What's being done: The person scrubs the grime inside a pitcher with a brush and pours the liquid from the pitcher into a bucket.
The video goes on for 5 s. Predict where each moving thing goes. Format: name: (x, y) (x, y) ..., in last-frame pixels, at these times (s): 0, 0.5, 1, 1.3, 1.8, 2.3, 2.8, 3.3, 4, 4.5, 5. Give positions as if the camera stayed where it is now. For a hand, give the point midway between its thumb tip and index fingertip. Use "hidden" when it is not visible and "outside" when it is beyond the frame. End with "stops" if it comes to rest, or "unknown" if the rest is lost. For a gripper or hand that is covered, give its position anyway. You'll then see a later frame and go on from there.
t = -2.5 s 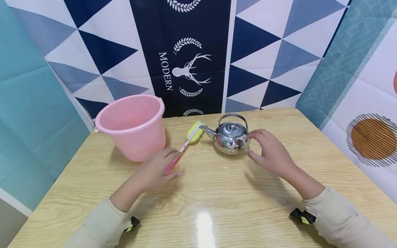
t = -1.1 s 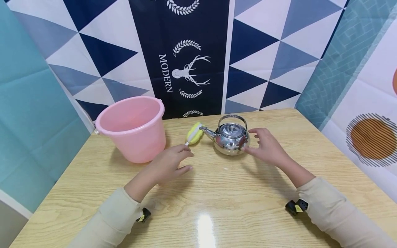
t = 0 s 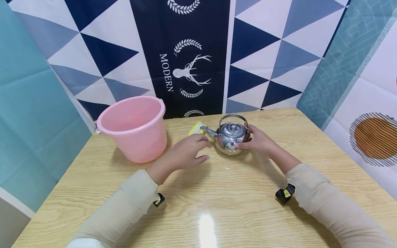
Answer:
round steel teapot lid: (233, 130) (233, 130) (233, 130) (233, 130) (238, 130) (239, 130) (239, 126) (238, 127) (231, 136) (229, 150) (227, 163)
left hand: (216, 153) (226, 148) (237, 142) (238, 136) (242, 131) (242, 132) (241, 132) (238, 132) (231, 140) (229, 153) (227, 164)

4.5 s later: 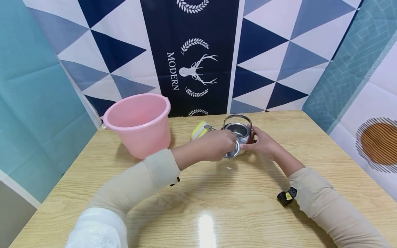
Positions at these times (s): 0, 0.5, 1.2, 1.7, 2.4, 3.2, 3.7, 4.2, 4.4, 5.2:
round steel teapot lid: (234, 149) (232, 162) (230, 176) (230, 178) (230, 178) (226, 175) stops
left hand: (233, 153) (231, 164) (232, 173) (232, 175) (233, 175) (245, 165) (252, 156) (255, 147) (252, 143) (247, 138)

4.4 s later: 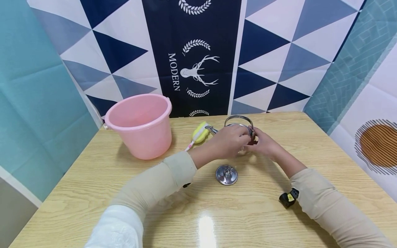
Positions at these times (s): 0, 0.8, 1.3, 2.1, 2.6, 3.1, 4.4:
left hand: (252, 144) (247, 139) (246, 142) (244, 136) (244, 136) (244, 135) (236, 146)

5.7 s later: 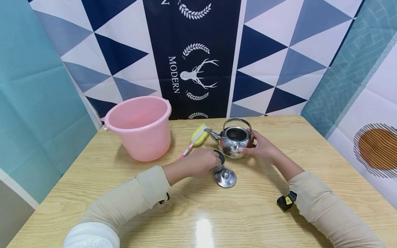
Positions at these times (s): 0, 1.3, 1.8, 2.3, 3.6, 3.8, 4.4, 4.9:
perforated steel tea strainer: (220, 158) (214, 161) (213, 161) (209, 162) stops
yellow sponge brush with pink handle: (192, 145) (192, 145) (192, 145) (192, 145) (192, 145) (192, 145) (192, 142) (191, 136)
left hand: (219, 168) (212, 168) (212, 168) (204, 164) (185, 164) (185, 162) (184, 155) (184, 154)

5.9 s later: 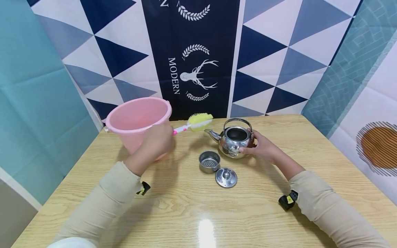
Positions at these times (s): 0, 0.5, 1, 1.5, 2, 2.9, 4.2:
yellow sponge brush with pink handle: (187, 127) (196, 125) (201, 123) (212, 124) (220, 119) (230, 124) (228, 130)
left hand: (174, 139) (182, 132) (187, 124) (203, 115) (212, 110) (234, 113) (233, 117)

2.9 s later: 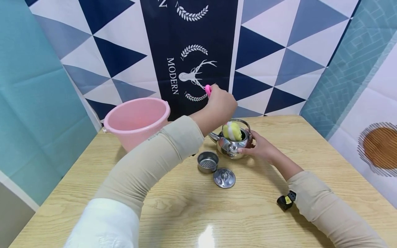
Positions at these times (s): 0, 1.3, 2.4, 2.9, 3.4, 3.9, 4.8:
yellow sponge brush with pink handle: (228, 124) (226, 130) (227, 131) (227, 131) (226, 130) (229, 132) (224, 131)
left hand: (232, 113) (231, 117) (229, 122) (230, 120) (228, 118) (231, 121) (225, 120)

